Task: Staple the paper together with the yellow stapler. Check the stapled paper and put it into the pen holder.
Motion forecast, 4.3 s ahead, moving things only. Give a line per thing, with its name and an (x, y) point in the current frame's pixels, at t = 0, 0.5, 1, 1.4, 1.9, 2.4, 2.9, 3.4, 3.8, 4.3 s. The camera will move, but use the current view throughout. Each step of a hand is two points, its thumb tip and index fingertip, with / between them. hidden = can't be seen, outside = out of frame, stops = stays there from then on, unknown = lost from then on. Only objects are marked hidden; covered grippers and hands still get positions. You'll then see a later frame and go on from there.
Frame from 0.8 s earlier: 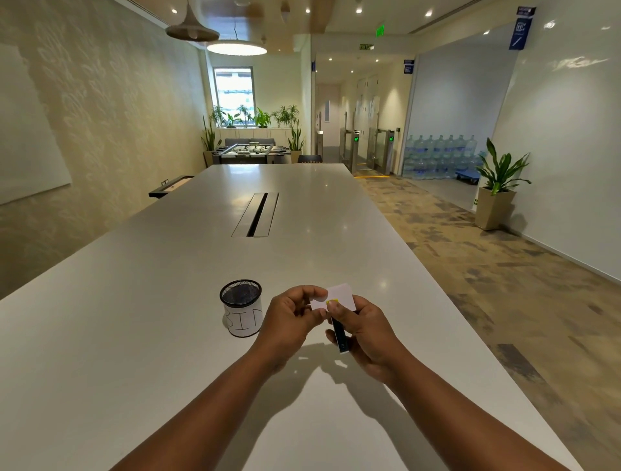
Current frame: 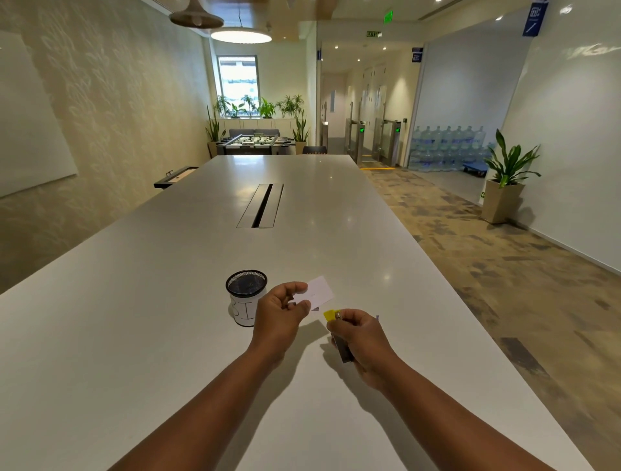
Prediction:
small white paper: (314, 292) (309, 297) (312, 295) (319, 281) (332, 266) (339, 262) (340, 264) (339, 262) (338, 264) (335, 266)
yellow stapler: (339, 336) (325, 333) stops
left hand: (307, 305)/(307, 289) (302, 307)/(301, 292) (294, 304)/(303, 289) (307, 290)/(314, 279) (322, 270)/(324, 262) (325, 265)/(333, 249) (325, 266)/(331, 254) (326, 264)/(330, 251) (327, 266)/(332, 249) (328, 272)/(335, 247)
right hand: (328, 323)/(331, 324) (319, 317)/(335, 325) (318, 307)/(331, 304) (336, 280)/(335, 268) (349, 265)/(355, 260) (359, 261)/(350, 252) (356, 268)/(350, 251) (354, 271)/(347, 256) stops

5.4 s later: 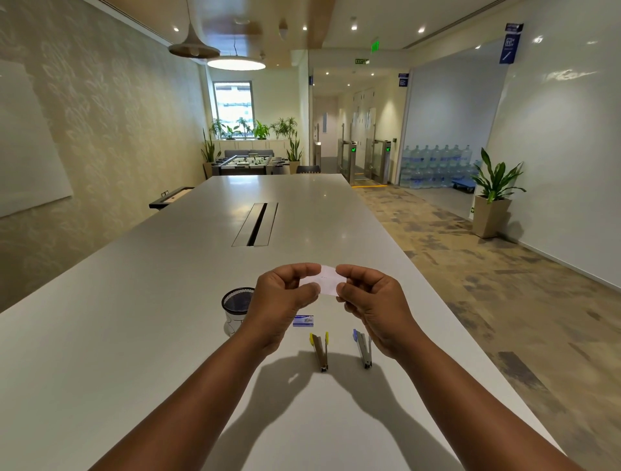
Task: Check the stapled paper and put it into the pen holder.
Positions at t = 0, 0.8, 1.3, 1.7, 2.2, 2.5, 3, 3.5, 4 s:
small white paper: (327, 281) (326, 291) (325, 295) (314, 302) (292, 315) (268, 294) (242, 293) (240, 282) (239, 303)
left hand: (316, 288)/(318, 270) (317, 284)/(317, 280) (317, 290)/(316, 284) (313, 317)/(313, 295) (256, 346)/(264, 335) (220, 365)/(231, 369) (212, 358)/(214, 364) stops
right hand: (338, 287)/(336, 270) (337, 296)/(330, 276) (335, 300)/(328, 281) (329, 305)/(336, 284) (314, 314)/(305, 305) (291, 291)/(278, 289) (259, 279)/(250, 283) (256, 273)/(245, 271) (253, 298)/(242, 298)

